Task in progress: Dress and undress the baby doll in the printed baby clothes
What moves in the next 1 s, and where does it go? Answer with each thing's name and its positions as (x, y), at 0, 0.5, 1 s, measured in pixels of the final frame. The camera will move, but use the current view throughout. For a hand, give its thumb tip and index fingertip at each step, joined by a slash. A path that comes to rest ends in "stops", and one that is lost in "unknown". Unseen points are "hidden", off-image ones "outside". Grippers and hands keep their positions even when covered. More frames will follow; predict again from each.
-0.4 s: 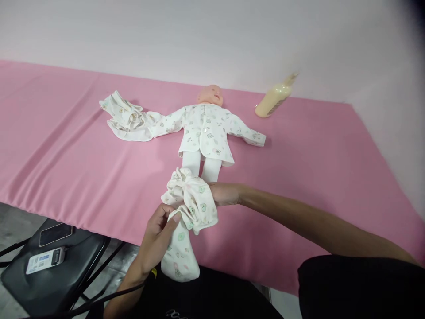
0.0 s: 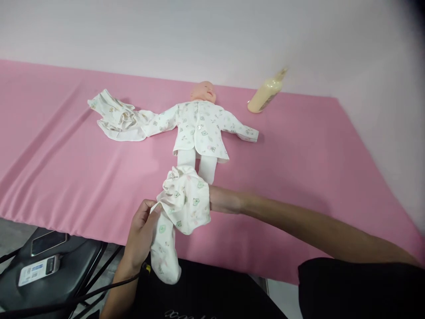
left hand: (160, 205)/(159, 214) (175, 201)/(172, 189) (211, 197)/(205, 203)
right hand: (184, 197)/(178, 205) (210, 203)/(210, 224) (217, 229)/(219, 232)

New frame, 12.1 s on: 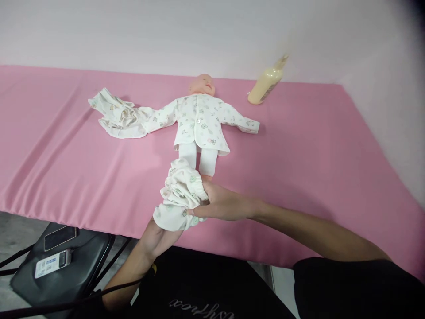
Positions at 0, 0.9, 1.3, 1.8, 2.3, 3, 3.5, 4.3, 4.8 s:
white printed baby pants: (181, 193) (183, 189) (184, 190) (185, 188) (187, 190) (195, 181) (198, 178) (195, 173) (195, 179)
left hand: (171, 203)/(186, 190) (194, 205)/(189, 183) (197, 202)/(197, 186) (195, 198)/(191, 182) (200, 196)/(194, 181) (209, 177)/(208, 166) (207, 178)/(201, 163) (206, 177)/(199, 163) (215, 180)/(209, 169)
right hand: (188, 214)/(179, 190) (202, 201)/(218, 211) (209, 205)/(216, 216) (202, 173)/(208, 161) (203, 171)/(208, 160) (219, 176)/(217, 170) (225, 184)/(227, 182) (225, 154)/(222, 152) (189, 161)/(186, 158)

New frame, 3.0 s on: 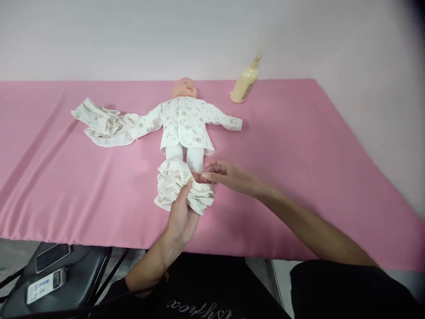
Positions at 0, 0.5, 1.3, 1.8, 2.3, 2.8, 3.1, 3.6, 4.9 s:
white printed baby pants: (181, 184) (183, 181) (183, 176) (182, 183) (183, 170) (183, 168) (183, 169) (183, 166) (182, 165)
left hand: (193, 179)/(193, 169) (190, 180)/(186, 165) (190, 180)/(184, 166) (200, 182)/(194, 171) (198, 184)/(197, 176) (197, 183)/(195, 174) (198, 183)/(194, 174) (197, 180)/(191, 170) (193, 180)/(186, 169)
right hand: (203, 177)/(202, 171) (210, 184)/(213, 182) (211, 154)/(208, 152) (175, 164)/(173, 162) (181, 127)/(174, 131) (194, 142)/(195, 137) (209, 152)/(202, 140) (209, 159)/(206, 151) (205, 158)/(211, 163)

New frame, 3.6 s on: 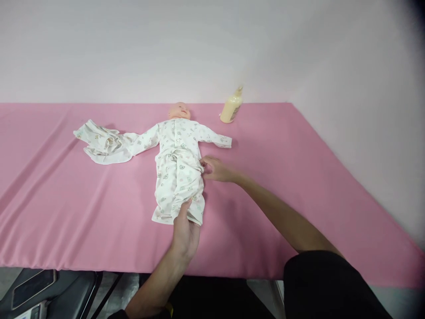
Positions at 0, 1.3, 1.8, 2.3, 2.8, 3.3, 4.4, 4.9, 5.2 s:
left hand: (191, 197)/(186, 187) (188, 197)/(181, 186) (190, 201)/(183, 187) (189, 202)/(181, 186) (189, 200)/(182, 184) (190, 199)/(186, 185) (182, 221)/(182, 206) (157, 167)/(156, 158) (162, 160)/(164, 161)
right hand: (203, 176)/(200, 168) (200, 174)/(205, 180) (199, 171)/(200, 174) (195, 195)/(204, 193) (199, 181)/(201, 182) (198, 190)/(201, 195) (208, 182)/(208, 187) (207, 159)/(207, 162) (196, 153)/(193, 148)

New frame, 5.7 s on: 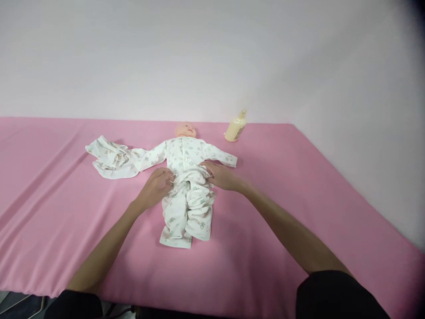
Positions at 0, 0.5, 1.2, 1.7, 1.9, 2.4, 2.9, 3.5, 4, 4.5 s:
white printed baby pants: (188, 204) (188, 204) (188, 199) (187, 198) (186, 197) (186, 192) (186, 200) stops
left hand: (169, 182)/(173, 182) (169, 174)/(167, 178) (169, 165)/(166, 163) (169, 157)/(164, 166) (168, 156)/(162, 166) (169, 148)/(163, 156) (175, 155)/(166, 161) (166, 168)/(163, 165) (156, 167)/(154, 170) (159, 171)/(156, 176)
right hand: (211, 179)/(200, 168) (208, 168)/(210, 169) (208, 170)/(205, 157) (208, 153)/(217, 164) (209, 152)/(219, 164) (213, 148)/(216, 155) (181, 168)/(179, 169) (185, 161)/(185, 164) (175, 168)/(173, 168) (174, 165)/(172, 165)

